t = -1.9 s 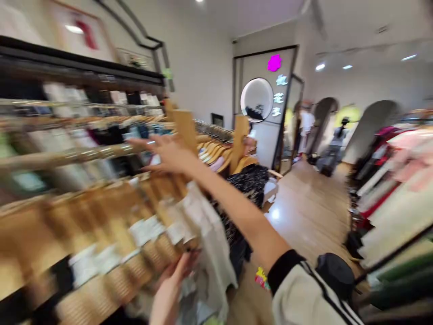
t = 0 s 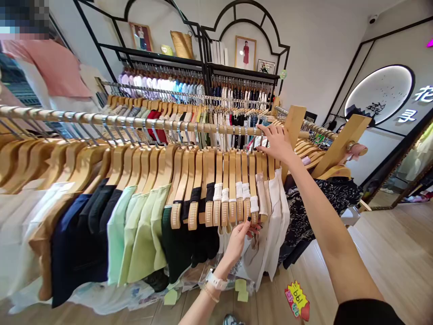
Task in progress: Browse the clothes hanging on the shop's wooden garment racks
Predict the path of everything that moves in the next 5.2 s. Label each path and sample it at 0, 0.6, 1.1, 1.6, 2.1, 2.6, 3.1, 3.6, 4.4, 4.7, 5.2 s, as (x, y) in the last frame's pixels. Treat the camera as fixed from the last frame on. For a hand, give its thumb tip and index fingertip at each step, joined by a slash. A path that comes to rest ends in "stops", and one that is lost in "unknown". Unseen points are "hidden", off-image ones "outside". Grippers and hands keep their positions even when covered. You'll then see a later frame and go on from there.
left hand: (251, 219)/(259, 229) (244, 219)/(248, 229) (246, 228)/(246, 226) (228, 218)/(236, 226) (227, 219)/(236, 227) (226, 220)/(236, 227) (227, 215)/(231, 232) (224, 247)/(232, 247) unknown

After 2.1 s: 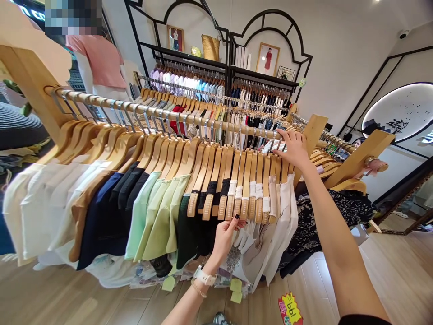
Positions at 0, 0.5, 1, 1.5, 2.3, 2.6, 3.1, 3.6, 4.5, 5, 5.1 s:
left hand: (238, 213)/(245, 223) (238, 214)/(244, 223) (239, 209)/(240, 227) (232, 239)/(237, 241) unknown

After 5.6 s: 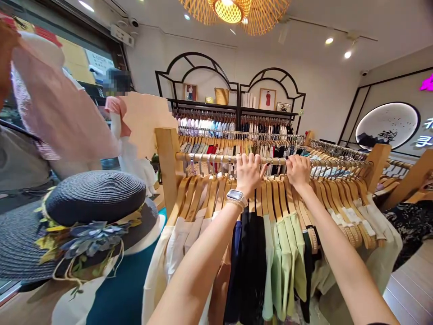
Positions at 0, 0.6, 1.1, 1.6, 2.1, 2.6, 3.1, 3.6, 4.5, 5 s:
left hand: (267, 164)/(258, 157) (270, 166)/(259, 156) (273, 168)/(259, 157) (276, 170)/(260, 156) (274, 169)/(259, 158) (273, 168)/(257, 157) stops
right hand: (288, 160)/(287, 161) (288, 159)/(286, 161) (288, 159)/(287, 161) (282, 161)/(287, 160) (286, 161)/(287, 160) (283, 162)/(287, 158) (285, 163)/(287, 160) (282, 164)/(288, 159) stops

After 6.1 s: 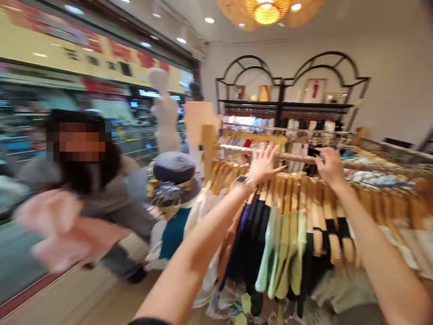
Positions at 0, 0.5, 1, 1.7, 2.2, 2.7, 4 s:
mint green top on wooden hanger: (268, 248) (268, 248) (268, 248) (268, 248) (269, 246) (268, 250) (284, 255)
left hand: (287, 171)/(281, 153) (311, 256)/(312, 231) (308, 254)/(318, 234) (277, 263)/(271, 247) (264, 273)/(262, 271) (259, 283)/(258, 281) (245, 251)/(245, 244)
right hand: (317, 157)/(313, 154) (320, 160)/(314, 157) (320, 163)/(314, 156) (320, 196)/(314, 178) (287, 296)/(288, 276) (305, 290)/(302, 281) (301, 290)/(295, 285)

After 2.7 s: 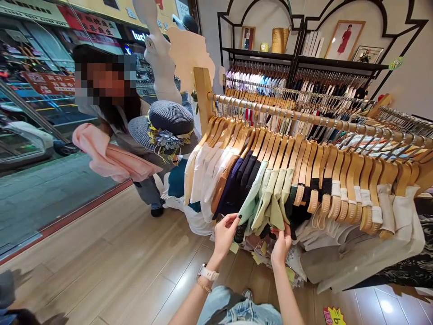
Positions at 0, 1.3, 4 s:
mint green top on wooden hanger: (252, 196) (266, 202) (257, 188)
black top on wooden hanger: (245, 187) (245, 187) (242, 205)
left hand: (241, 218)/(241, 217) (234, 196)/(234, 192) (236, 221)/(234, 211)

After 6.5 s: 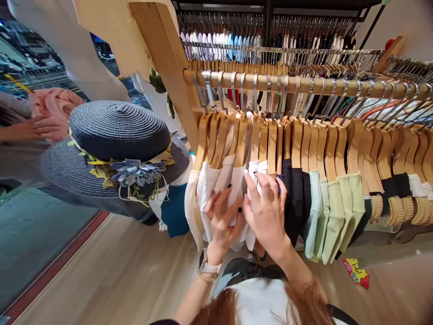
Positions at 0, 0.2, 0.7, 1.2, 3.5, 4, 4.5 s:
left hand: (236, 209)/(241, 200) (226, 205)/(218, 200) (232, 214)/(234, 201) (212, 210)/(213, 202) (236, 209)/(218, 190) (277, 267)/(268, 243) (356, 295)/(357, 282)
right hand: (250, 195)/(246, 176) (256, 195)/(248, 183) (247, 197)/(251, 175) (247, 202)/(235, 184) unknown

